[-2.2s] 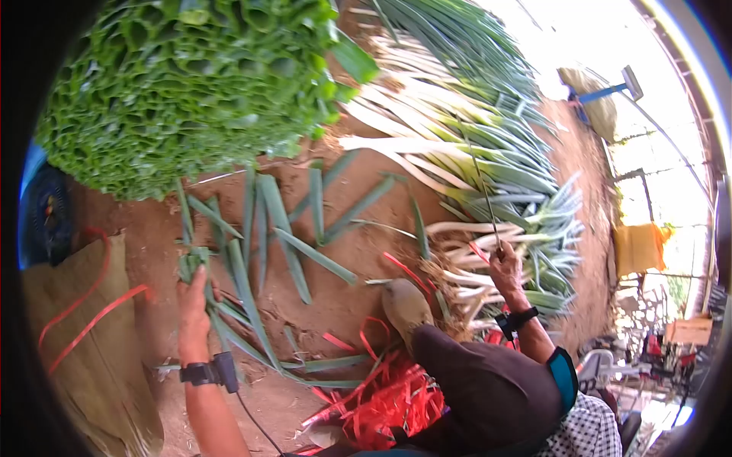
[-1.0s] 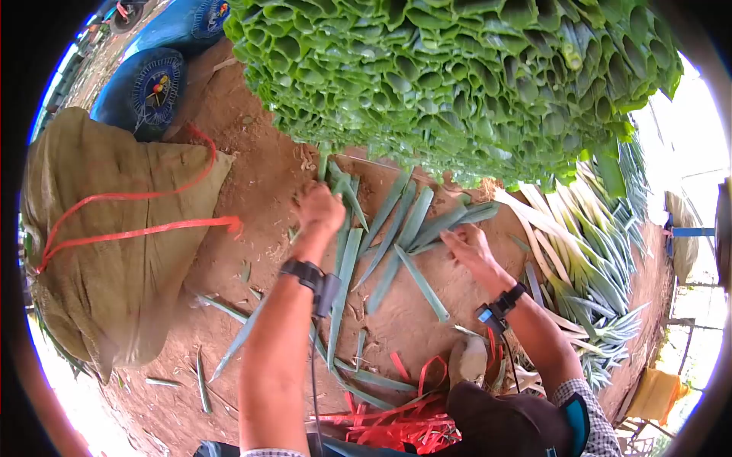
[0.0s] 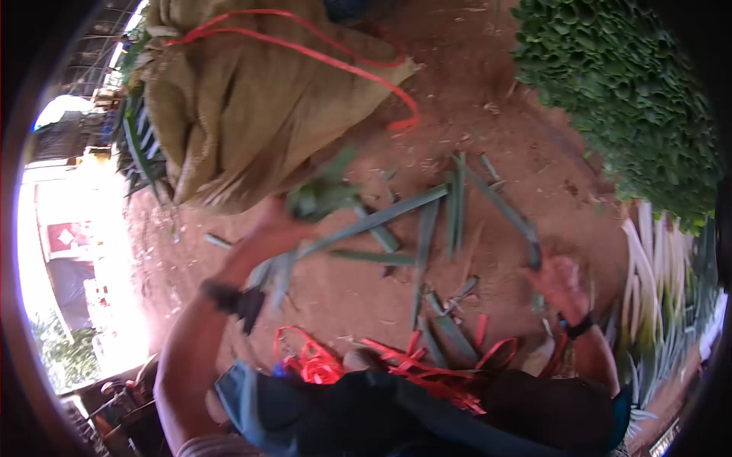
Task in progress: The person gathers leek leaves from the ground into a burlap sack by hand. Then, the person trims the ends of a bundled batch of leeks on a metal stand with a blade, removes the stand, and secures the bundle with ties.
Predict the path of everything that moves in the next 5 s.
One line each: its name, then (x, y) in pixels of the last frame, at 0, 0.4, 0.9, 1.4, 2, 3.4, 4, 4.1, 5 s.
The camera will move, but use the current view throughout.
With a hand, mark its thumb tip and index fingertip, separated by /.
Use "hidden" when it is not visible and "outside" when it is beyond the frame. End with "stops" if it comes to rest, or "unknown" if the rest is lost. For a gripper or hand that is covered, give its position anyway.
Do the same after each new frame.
thick bunch of cut leek leaves: (315, 206) (262, 259) (290, 257) (235, 253) (182, 260) (217, 321) (223, 388) (222, 394) hidden
thin bunch of long leek leaves: (509, 217) (511, 201) (403, 212) (403, 156) (399, 160) (429, 295) (439, 294) (457, 294) (162, 76)
left hand: (322, 217)/(321, 203) (262, 270)/(257, 266) (275, 274)/(272, 260) (236, 245)/(233, 245) (186, 261)/(191, 259) (223, 321)/(214, 314) (227, 386)/(224, 380) (223, 388)/(222, 385) unknown
right hand: (542, 265)/(549, 260) (532, 240)/(530, 232) (398, 218)/(389, 216) (379, 195)/(383, 174) (402, 177)/(393, 157) (443, 339)/(454, 326) (429, 349)/(443, 352) (439, 343)/(450, 344) unknown

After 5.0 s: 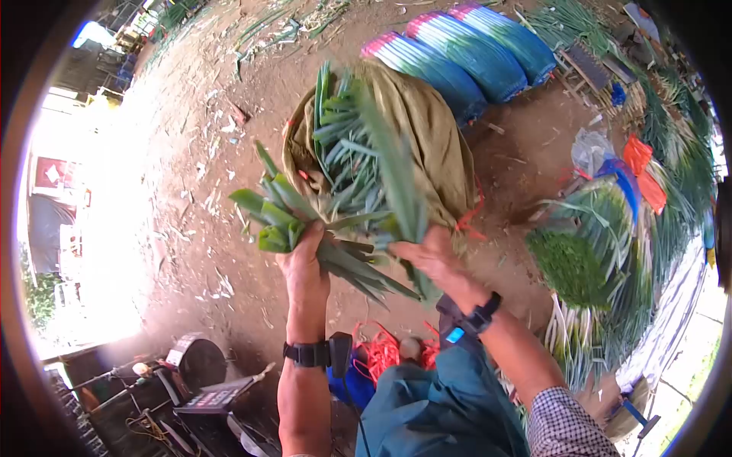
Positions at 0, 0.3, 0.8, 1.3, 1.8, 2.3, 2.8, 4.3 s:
burlap sack with red ties: (383, 154) (394, 129) (378, 121) (372, 97) (371, 118) (357, 138) (327, 124) (355, 145)
thick bunch of cut leek leaves: (307, 232) (363, 181) (366, 189) (381, 175) (381, 175) (381, 175) hidden hidden
thin bunch of long leek leaves: (398, 189) (376, 177) (376, 177) hidden hidden hidden hidden hidden
left hand: (313, 220)/(302, 211) (369, 164)/(360, 166) (367, 173)/(361, 169) (424, 172)/(407, 162) (318, 163)/(320, 167) (315, 190)/(314, 198) (261, 158)/(263, 161) (247, 139)/(254, 135)
right hand: (397, 248)/(397, 229) (431, 169)/(432, 166) (456, 173)/(455, 175) (441, 127)/(428, 122) (458, 112)/(447, 106) (384, 134)/(386, 131) (347, 101)/(351, 98) (346, 134)/(349, 127)

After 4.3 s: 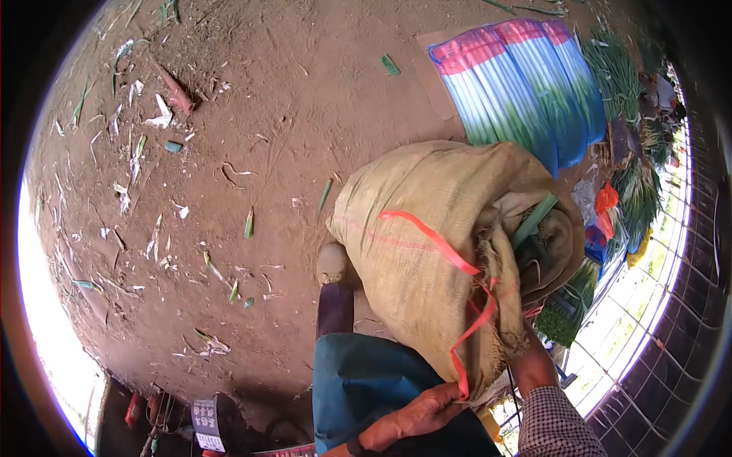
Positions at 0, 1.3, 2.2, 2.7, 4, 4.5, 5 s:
leek bundle in blue mesh bag: (492, 97) (492, 97) (492, 97) (492, 97) (505, 121) (508, 121) (526, 127)
left hand: (465, 407)/(470, 397) (453, 423)/(459, 415) (421, 192)/(414, 179) (494, 103)/(483, 97) (538, 101)/(521, 97) (541, 101)/(524, 98) (451, 71)/(437, 70)
right hand: (477, 270)/(477, 256) (482, 276)/(482, 262) (504, 163)/(487, 163) (471, 135)/(462, 125) (461, 132)/(462, 123) (455, 115)/(451, 107) (361, 188)/(375, 171)

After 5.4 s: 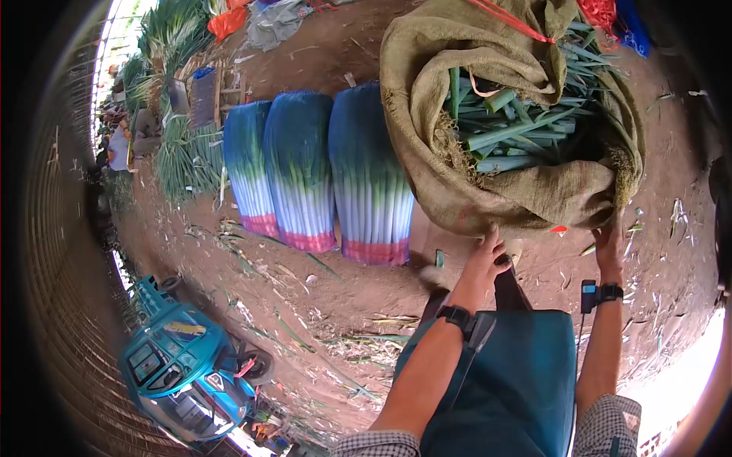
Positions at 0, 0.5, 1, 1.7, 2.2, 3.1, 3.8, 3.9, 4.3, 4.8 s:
burlap sack with red ties: (512, 120) (523, 127) (509, 126) (519, 152) (515, 183) (510, 156) (515, 174) (515, 169) (511, 160) (506, 154)
short flat green leaf scrap: (440, 258) (440, 258) (440, 258) (440, 258) (440, 258) (440, 258) (426, 299) (403, 317) hidden hidden
left hand: (489, 230)/(489, 236) (489, 272)/(494, 281) (503, 269)/(508, 277) (483, 331)/(491, 341) (426, 337)/(440, 333) (437, 303)/(437, 300) (430, 302)/(430, 303) (412, 319)/(412, 318) (538, 225)/(518, 216) (580, 99)/(559, 86)
right hand: (617, 214)/(607, 203) (618, 251)/(622, 237) (593, 202)/(591, 189) (585, 278)/(580, 260) (532, 333)/(526, 323) (535, 270)/(525, 261) (541, 292)/(541, 275) (538, 299)/(537, 284) (586, 302)/(584, 298) (584, 185)/(581, 158)

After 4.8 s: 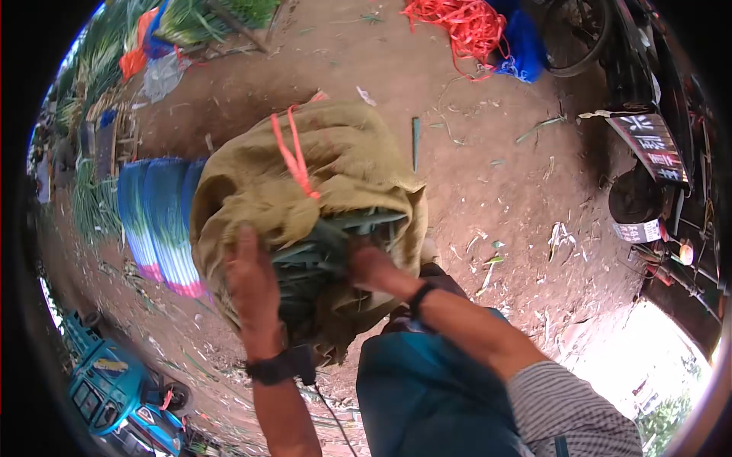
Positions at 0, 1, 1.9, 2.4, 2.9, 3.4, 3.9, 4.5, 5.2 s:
long narrow leek leaf: (415, 143) (415, 143) (453, 37) (341, 250) hidden hidden hidden hidden hidden
left hand: (262, 231)/(252, 217) (357, 253)/(346, 239) (345, 211)/(334, 207) (383, 289)/(367, 275) (399, 265)/(382, 265) (484, 265)/(471, 268) (401, 177)/(400, 181) (322, 102)/(328, 104) outside
right hand: (342, 267)/(348, 238) (457, 158)/(450, 154) (451, 53)/(451, 55) (321, 178)/(308, 163) (434, 89)/(422, 76) (554, 54)/(544, 51) outside outside outside

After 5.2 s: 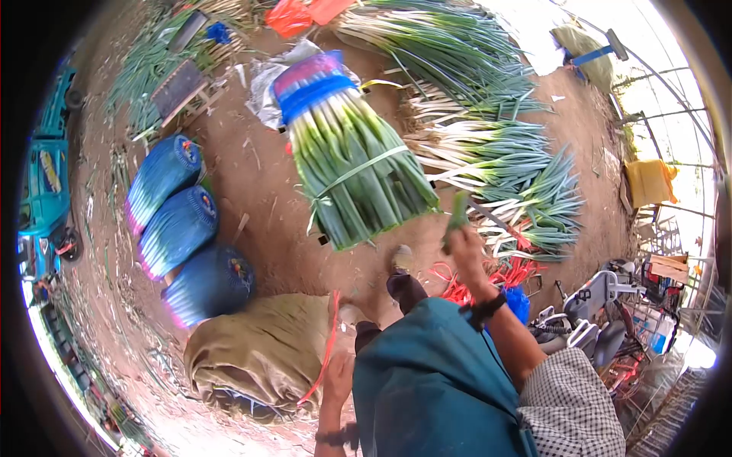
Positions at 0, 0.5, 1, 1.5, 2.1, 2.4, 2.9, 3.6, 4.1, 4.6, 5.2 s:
broad green leek leaf offcut: (456, 217) (286, 416) hidden hidden hidden hidden hidden hidden hidden hidden hidden
small green leek leaf tip: hidden hidden hidden (420, 194) (286, 379) hidden hidden hidden hidden hidden hidden
slender dark green leaf piece: hidden hidden hidden hidden hidden hidden hidden (471, 207) (471, 207) (455, 202) (439, 196)
left hand: (351, 362)/(347, 353) (289, 409)/(296, 410) (279, 397)/(274, 389) (365, 332)/(357, 322) (292, 384)/(295, 385) (254, 389)/(251, 386) (371, 226)/(355, 205) (454, 200)/(455, 186) (440, 198)/(446, 204) (440, 204)/(445, 207) (437, 207)/(441, 209)
right hand: (444, 239)/(440, 241) (373, 365)/(372, 356) (426, 283)/(428, 282) (419, 200)/(422, 202) (383, 312)/(383, 308) (449, 273)/(450, 275) (403, 223)/(412, 196) (487, 241)/(485, 241) (499, 231)/(498, 233) (460, 214)/(458, 210) (453, 202)/(452, 199)

